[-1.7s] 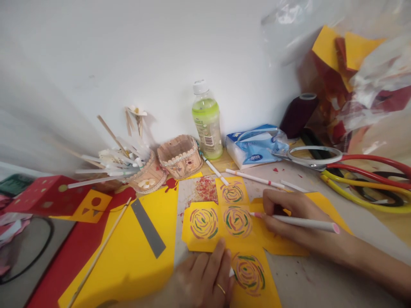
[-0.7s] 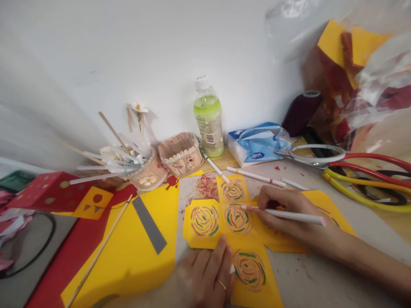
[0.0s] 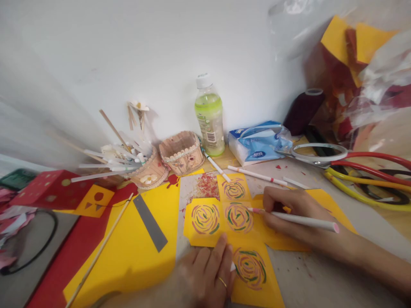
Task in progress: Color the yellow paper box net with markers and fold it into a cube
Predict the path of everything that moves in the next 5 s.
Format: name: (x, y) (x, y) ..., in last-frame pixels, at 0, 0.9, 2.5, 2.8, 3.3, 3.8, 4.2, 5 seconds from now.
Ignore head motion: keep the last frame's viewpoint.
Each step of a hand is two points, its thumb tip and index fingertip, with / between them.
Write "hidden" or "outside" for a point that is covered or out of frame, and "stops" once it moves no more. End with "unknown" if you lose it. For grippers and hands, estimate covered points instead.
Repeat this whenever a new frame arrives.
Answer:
white marker with pink tip: (294, 219) (310, 209) (373, 174) (394, 175) (335, 185) (219, 207) (214, 205) (210, 207)
left hand: (233, 267)/(231, 248) (231, 267)/(230, 248) (230, 266)/(229, 247) (230, 266)/(230, 247) (233, 269)/(229, 246) (228, 263)/(225, 245) (227, 261)/(224, 243) (228, 260)/(223, 240)
right hand: (262, 208)/(279, 217) (266, 201)/(286, 205) (321, 166)/(345, 172) (347, 157)/(345, 169) (296, 181)/(305, 189) (198, 212)/(208, 212) (192, 209)/(204, 210) (189, 214)/(203, 214)

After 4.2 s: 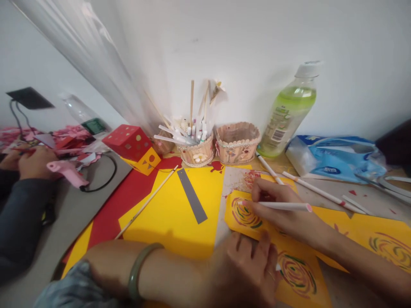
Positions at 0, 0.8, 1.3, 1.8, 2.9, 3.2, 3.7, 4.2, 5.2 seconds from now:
white marker with pink tip: (277, 205) (271, 206) (272, 204) (273, 208) (287, 199) (279, 205) (275, 203) (277, 204) (290, 205)
left hand: (282, 265)/(274, 246) (278, 264)/(271, 243) (277, 263)/(272, 243) (275, 261)/(271, 243) (278, 265)/(272, 243) (280, 267)/(272, 244) (281, 266)/(273, 243) (281, 265)/(272, 243) (282, 270)/(274, 246)
right hand: (247, 201)/(263, 206) (242, 204)/(259, 210) (241, 201)/(258, 206) (240, 200)/(258, 208) (250, 193)/(267, 201) (247, 200)/(265, 206) (244, 200)/(261, 206) (248, 200)/(264, 205) (257, 200)/(274, 207)

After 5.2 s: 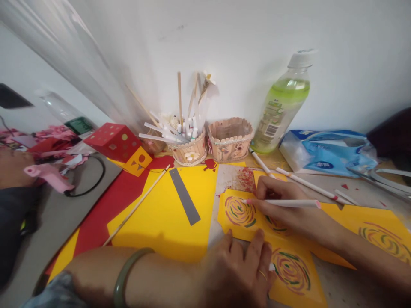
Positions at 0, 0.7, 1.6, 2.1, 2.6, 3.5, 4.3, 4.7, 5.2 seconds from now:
white marker with pink tip: (283, 203) (289, 210) (286, 207) (294, 219) (304, 218) (298, 222) (294, 208) (297, 213) (303, 219)
right hand: (249, 199)/(267, 205) (254, 204)/(272, 211) (252, 201)/(270, 208) (256, 211)/(274, 217) (263, 208)/(284, 218) (258, 211)/(277, 223) (257, 201)/(275, 208) (260, 205)/(279, 213) (264, 207)/(280, 218)

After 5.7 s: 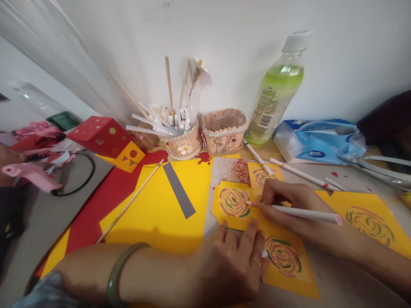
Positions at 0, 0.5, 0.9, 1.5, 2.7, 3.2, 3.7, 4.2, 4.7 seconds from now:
white marker with pink tip: (294, 211) (312, 199) (278, 216) (267, 212) (270, 213) (278, 215) (283, 210) (272, 213) (308, 187)
right hand: (258, 203)/(274, 212) (263, 192)/(284, 203) (244, 210)/(258, 219) (236, 206)/(252, 214) (239, 206)/(255, 216) (246, 209)/(262, 217) (246, 205)/(261, 214) (242, 209)/(255, 215) (263, 188)/(285, 193)

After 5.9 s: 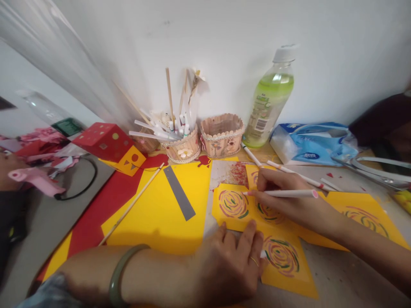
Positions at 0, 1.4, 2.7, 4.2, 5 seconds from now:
white marker with pink tip: (281, 193) (291, 201) (290, 204) (278, 216) (275, 215)
right hand: (251, 190)/(269, 196) (258, 197)/(274, 205) (258, 198)/(273, 206) (245, 212)/(260, 222) (246, 213)/(261, 220)

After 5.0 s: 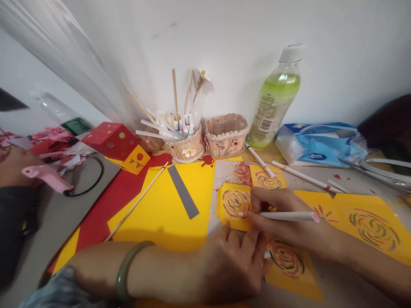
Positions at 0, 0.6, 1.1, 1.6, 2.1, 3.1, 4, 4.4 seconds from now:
white marker with pink tip: (280, 216) (288, 207) (287, 211) (288, 210) (275, 216) (362, 184) (361, 193) (341, 196)
right hand: (251, 213)/(266, 220) (257, 203)/(274, 211) (255, 206)/(272, 215) (257, 205)/(274, 214) (248, 213)/(262, 219) (339, 154)/(333, 190) (323, 183)/(333, 193) (306, 185)/(321, 194)

